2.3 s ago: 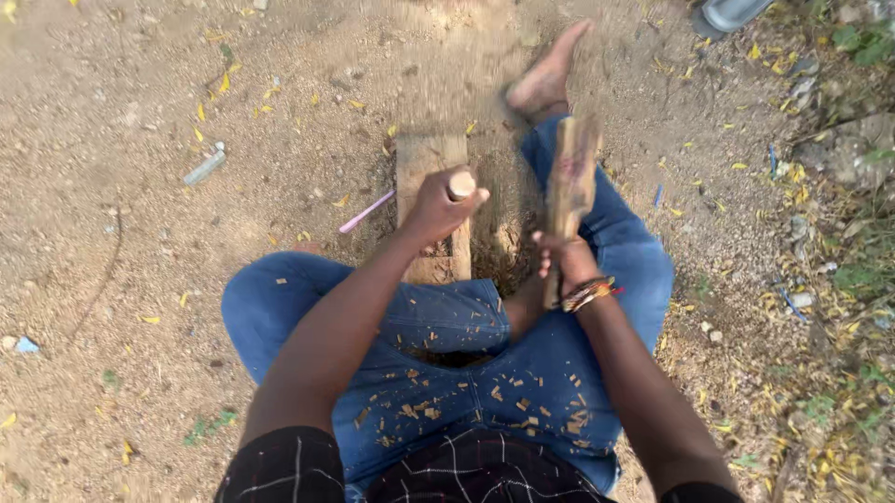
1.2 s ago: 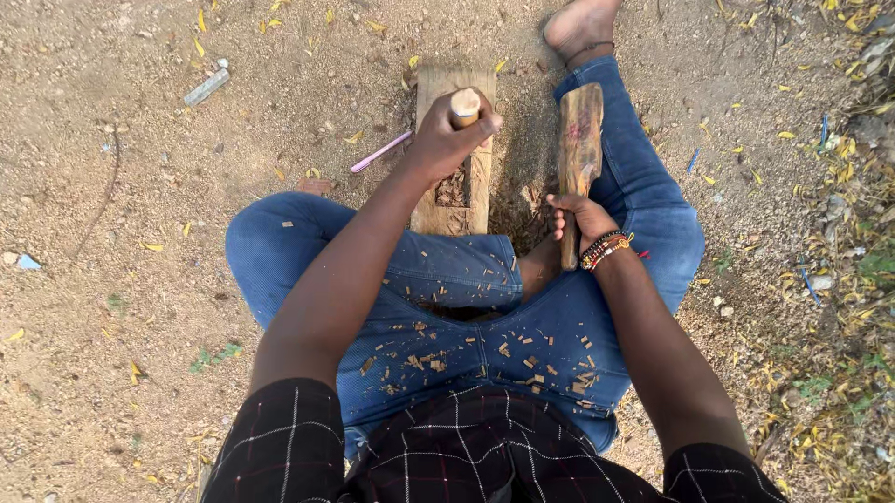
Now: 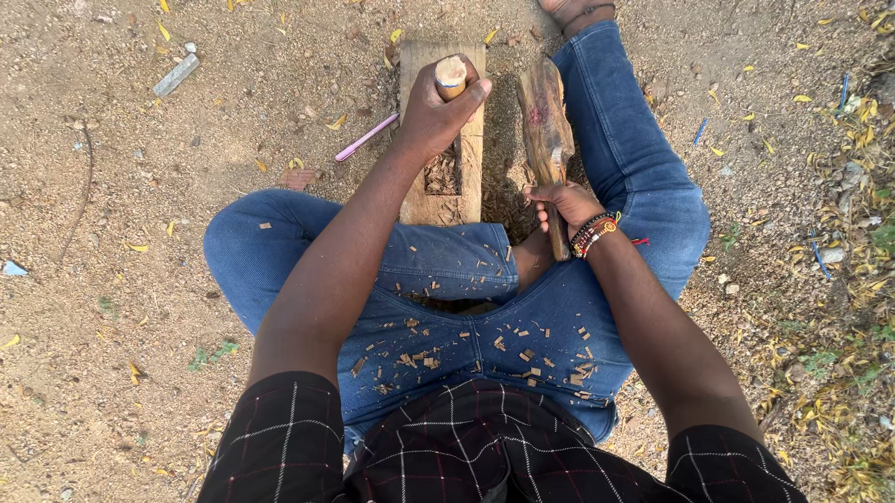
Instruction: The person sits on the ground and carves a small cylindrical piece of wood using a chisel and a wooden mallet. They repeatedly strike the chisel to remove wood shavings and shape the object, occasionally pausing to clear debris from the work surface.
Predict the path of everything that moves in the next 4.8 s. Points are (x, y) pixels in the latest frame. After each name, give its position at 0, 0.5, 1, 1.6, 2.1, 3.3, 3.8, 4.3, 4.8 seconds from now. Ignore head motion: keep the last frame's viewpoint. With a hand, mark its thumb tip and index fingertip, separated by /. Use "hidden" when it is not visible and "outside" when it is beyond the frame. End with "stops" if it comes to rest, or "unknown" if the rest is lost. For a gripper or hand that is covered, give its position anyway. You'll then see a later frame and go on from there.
wooden-handled chisel: (449, 81) (447, 79) (466, 99) (479, 105) (428, 72) (467, 99) (484, 109) (458, 77) (488, 116)
wooden mallet: (547, 142) (543, 144) (579, 104) (813, 15) (557, 135) (655, 73) (759, 24) (566, 152) (554, 150)
left hand: (487, 85)/(475, 94) (485, 83)/(472, 96) (498, 107)/(488, 91) (507, 110)/(496, 106) (458, 72)/(445, 61) (498, 104)/(484, 81) (508, 116)/(495, 101) (488, 85)/(473, 69) (519, 120)/(509, 109)
right hand: (527, 192)/(533, 196) (526, 192)/(532, 198) (546, 180)/(552, 176) (684, 25)/(698, 26) (529, 209)/(539, 198) (586, 164)/(582, 163) (648, 83)/(660, 81) (540, 208)/(549, 213) (536, 203)/(542, 207)

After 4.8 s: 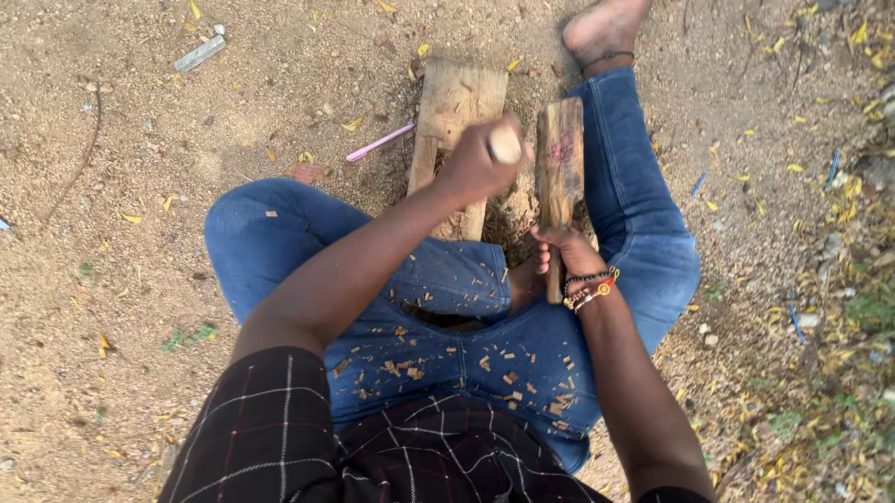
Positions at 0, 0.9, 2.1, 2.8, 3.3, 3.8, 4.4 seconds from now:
wooden-handled chisel: (501, 147) (471, 106) (481, 131) (477, 142) (464, 105) (471, 109) (490, 148)
wooden mallet: (559, 182) (549, 176) (600, 124) (543, 134) (567, 164) (559, 165) (561, 159)
left hand: (531, 154)/(522, 141) (506, 107)/(487, 121) (515, 128)/(497, 136) (510, 140)/(499, 137) (497, 102)/(486, 110) (504, 110)/(491, 104) (522, 145)/(504, 156)
right hand: (537, 231)/(543, 235) (530, 224)/(537, 230) (551, 217)/(563, 219) (565, 204)/(588, 182) (542, 219)/(550, 225) (538, 221)/(546, 223) (539, 219)/(549, 218)

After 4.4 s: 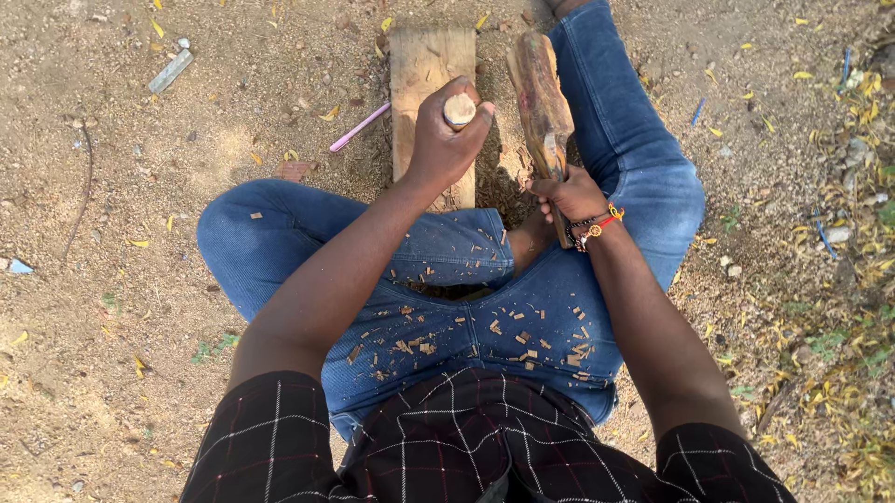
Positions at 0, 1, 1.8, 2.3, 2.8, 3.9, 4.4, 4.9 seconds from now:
wooden-handled chisel: (457, 113) (444, 98) (440, 95) (449, 100) (453, 94) (471, 113) (470, 118) (457, 119)
wooden mallet: (543, 119) (555, 104) (552, 103) (554, 98) (613, 92) (823, 35) (552, 105) (644, 26)
left hand: (490, 106)/(473, 120) (476, 93)/(468, 102) (472, 91)/(466, 95) (480, 96)/(474, 100) (486, 88)/(473, 100) (496, 110)/(484, 115) (495, 122)/(490, 102) (479, 123)/(468, 122)
right hand: (527, 185)/(539, 182) (531, 183)/(544, 175) (531, 182)/(543, 177) (533, 182)/(546, 177) (552, 173)/(567, 171) (845, 36)/(794, 37) (575, 162)/(606, 121) (600, 97)/(611, 81)

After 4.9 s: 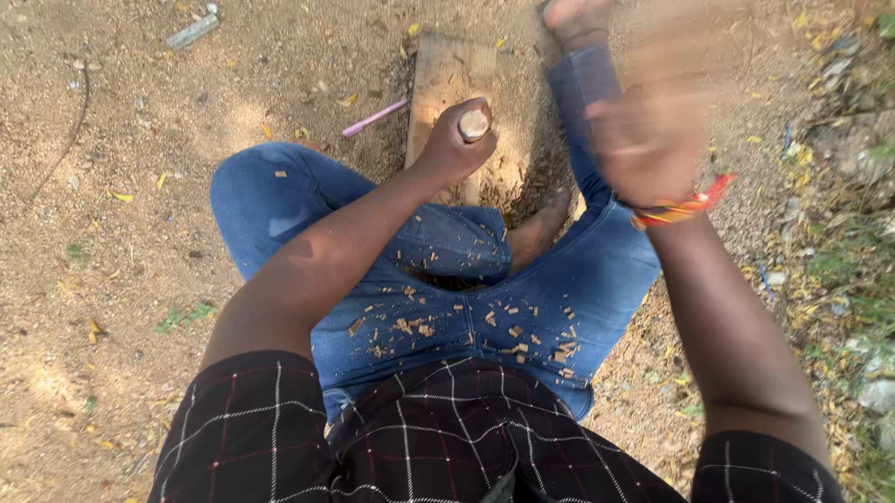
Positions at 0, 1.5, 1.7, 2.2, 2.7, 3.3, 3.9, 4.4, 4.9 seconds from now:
wooden-handled chisel: (471, 129) (482, 124) (472, 130) (479, 115) (482, 105) (483, 107) (412, 105) (463, 74) (491, 95)
wooden mallet: (664, 70) (751, 72) (539, 93) (634, 97) (786, 125) (582, 74) (584, 134) (656, 104) hidden
left hand: (492, 136)/(482, 133) (500, 145)/(498, 127) (491, 142)/(488, 123) (510, 119)/(496, 118) (509, 111)/(501, 88) (511, 117)/(504, 92) (428, 71)/(424, 62) (498, 87)/(482, 66) (510, 117)/(501, 102)
right hand: (617, 125)/(628, 113) (607, 98)/(619, 91) (556, 148)/(570, 136) (566, 164)/(577, 169) (670, 119)/(694, 100) (551, 154)/(571, 147) (549, 176)/(556, 183) (572, 187)/(584, 195) (635, 129)/(653, 119)

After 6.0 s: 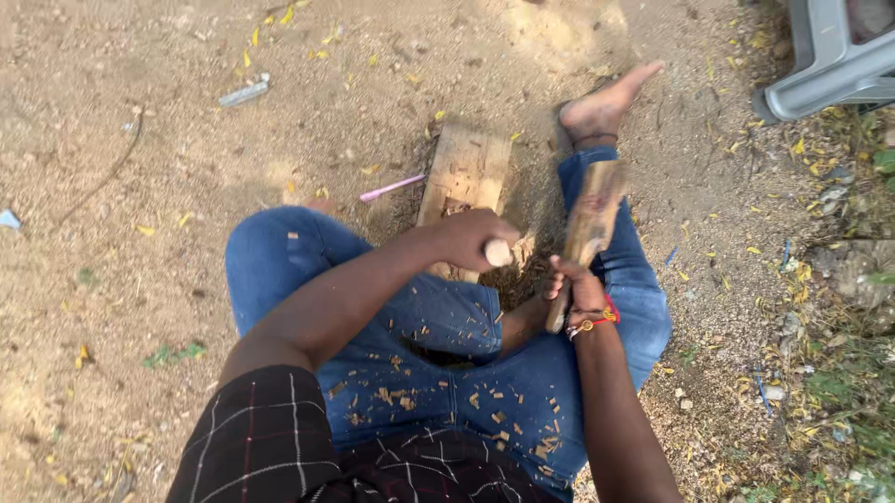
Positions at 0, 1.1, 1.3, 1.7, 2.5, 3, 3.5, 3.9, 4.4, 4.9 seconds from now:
wooden-handled chisel: (494, 251) (479, 153) (481, 146) (470, 153) (469, 157) (497, 167) (497, 167) (497, 168) (496, 161) (495, 172)
wooden mallet: (590, 228) (588, 223) (626, 210) (579, 218) (565, 220) (677, 198) (556, 173) (835, 172) (568, 161) (804, 152)
left hand: (499, 255)/(511, 237) (510, 165)/(496, 162) (508, 165)/(494, 159) (501, 157)/(488, 156) (498, 160)/(483, 167) (520, 174)/(508, 176) (510, 180)/(503, 169) (518, 170)/(512, 159) (514, 170)/(513, 148) (518, 179)/(511, 158)
right hand: (554, 259)/(560, 269) (552, 275)/(548, 258) (595, 263)/(569, 255) (547, 265)/(555, 262) (534, 267)/(554, 257) (587, 262)/(615, 240) (615, 195)/(626, 190) (674, 140)/(720, 109) (589, 208)/(621, 195) (615, 188)/(629, 175)

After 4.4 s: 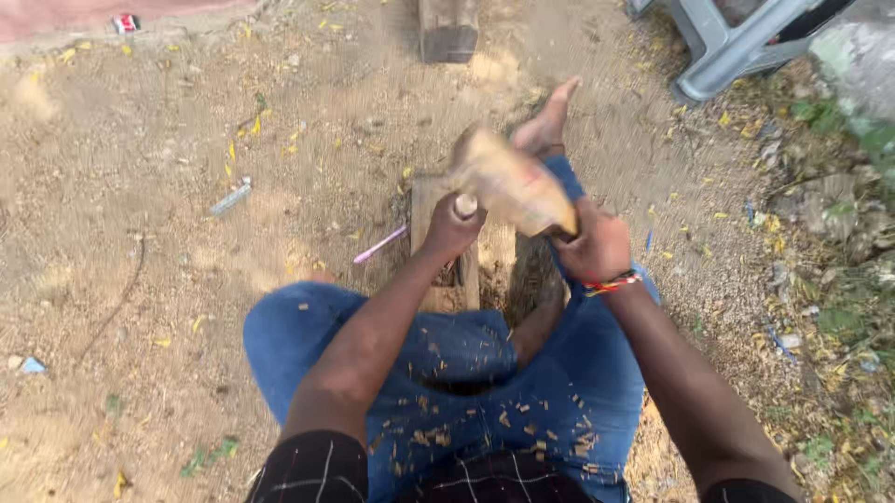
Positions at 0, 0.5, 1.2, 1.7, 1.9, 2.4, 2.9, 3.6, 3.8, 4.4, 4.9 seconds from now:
wooden-handled chisel: (464, 208) (465, 217) (463, 225) (485, 212) (486, 244) (495, 239) (498, 241) (445, 185) (450, 191) (429, 208) (437, 219)
wooden mallet: (520, 189) (708, 124) (736, 132) (541, 214) (539, 217) (524, 227) (514, 224) (502, 238) (501, 238) (511, 276) (511, 276)
left hand: (482, 211)/(475, 193) (487, 217)/(476, 202) (482, 222)/(477, 218) (505, 221)/(496, 215) (501, 230)/(490, 234) (504, 214)/(499, 217) (508, 215)/(507, 217) (473, 182)/(473, 185) (473, 169)/(469, 171) (430, 166)/(431, 174) (443, 181)/(443, 188)
right hand: (551, 222)/(574, 203) (572, 200)/(579, 186) (553, 212)/(567, 184) (516, 264)/(526, 268) (517, 264)/(524, 269) (508, 262)/(515, 271) (507, 276)/(513, 278) (502, 286)/(517, 277) (504, 291)/(522, 271) (478, 271)/(491, 243) (458, 279)/(452, 246)

